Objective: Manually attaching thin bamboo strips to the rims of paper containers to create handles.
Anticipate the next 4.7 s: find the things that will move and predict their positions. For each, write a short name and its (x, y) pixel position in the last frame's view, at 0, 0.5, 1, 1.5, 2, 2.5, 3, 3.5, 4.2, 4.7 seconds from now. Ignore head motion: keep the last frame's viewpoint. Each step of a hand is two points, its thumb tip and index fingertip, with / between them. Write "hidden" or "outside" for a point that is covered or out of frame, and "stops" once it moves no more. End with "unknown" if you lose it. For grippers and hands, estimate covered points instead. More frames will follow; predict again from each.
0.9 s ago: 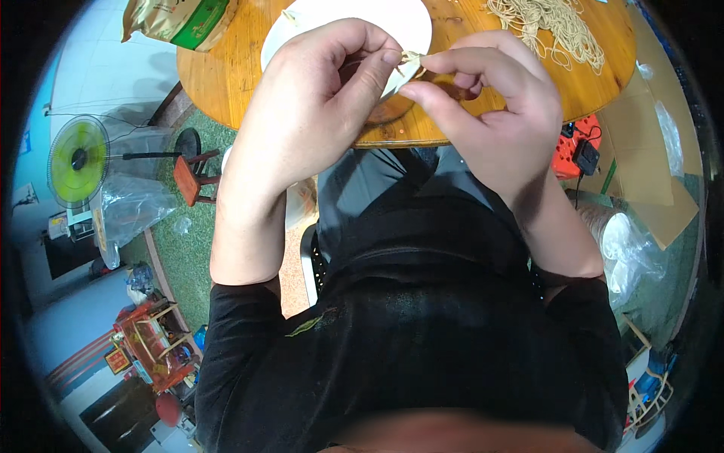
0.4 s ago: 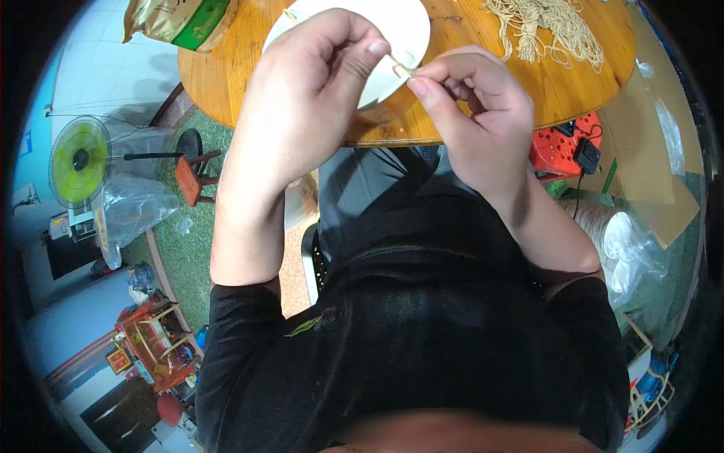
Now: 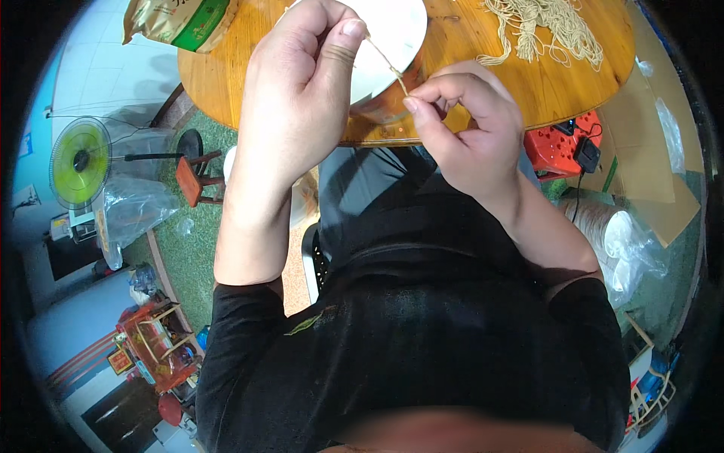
orange paper bucket: (376, 54) (376, 54) (376, 54) (344, 69) (352, 72) (347, 59) (347, 49) (352, 57) (399, 21) outside
thin beige handle string: (393, 68) (389, 69) (405, 68) (427, 75) (426, 88) (438, 94) (441, 87) (439, 91) (383, 40) outside
left hand: (347, 24)/(355, 35) (371, 34)/(360, 41) (388, 53)/(391, 35) (442, 52)/(446, 37) (412, 71)/(417, 58) (425, 96)/(431, 77) (435, 75)/(439, 68) (390, 62)/(396, 54) (395, 93)/(378, 69) (409, 23)/(397, 8)
right hand: (411, 102)/(421, 102) (422, 118)/(421, 112) (421, 59)/(405, 64) (417, 89)/(407, 94) (441, 99)/(433, 87) (452, 102)/(449, 87) (445, 94)/(442, 85) (455, 108)/(470, 102) (480, 94)/(515, 19) (522, 5)/outside

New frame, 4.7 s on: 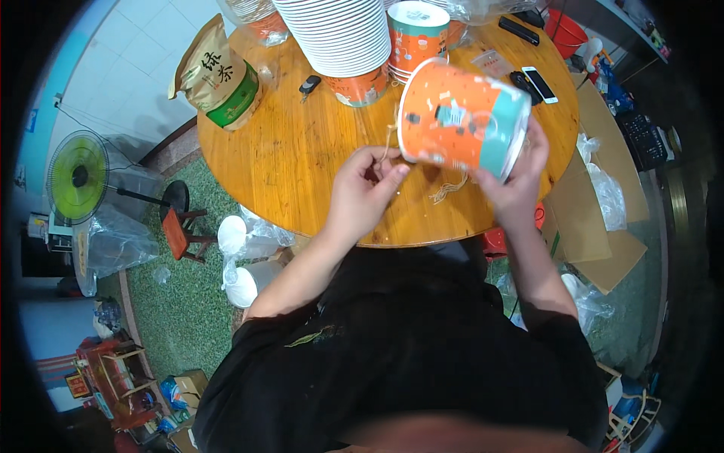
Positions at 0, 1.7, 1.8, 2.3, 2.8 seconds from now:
orange paper bucket: (462, 119) (410, 33) stops
orange paper bucket: hidden hidden hidden (342, 36) (359, 149)
left hand: (402, 170)/(396, 155) (386, 199)/(381, 181) (385, 198)/(380, 181) (365, 191)/(355, 178) (369, 198)/(361, 183)
right hand: (474, 167)/(525, 115) outside outside (468, 58)/(461, 38) (405, 173)/(400, 162)

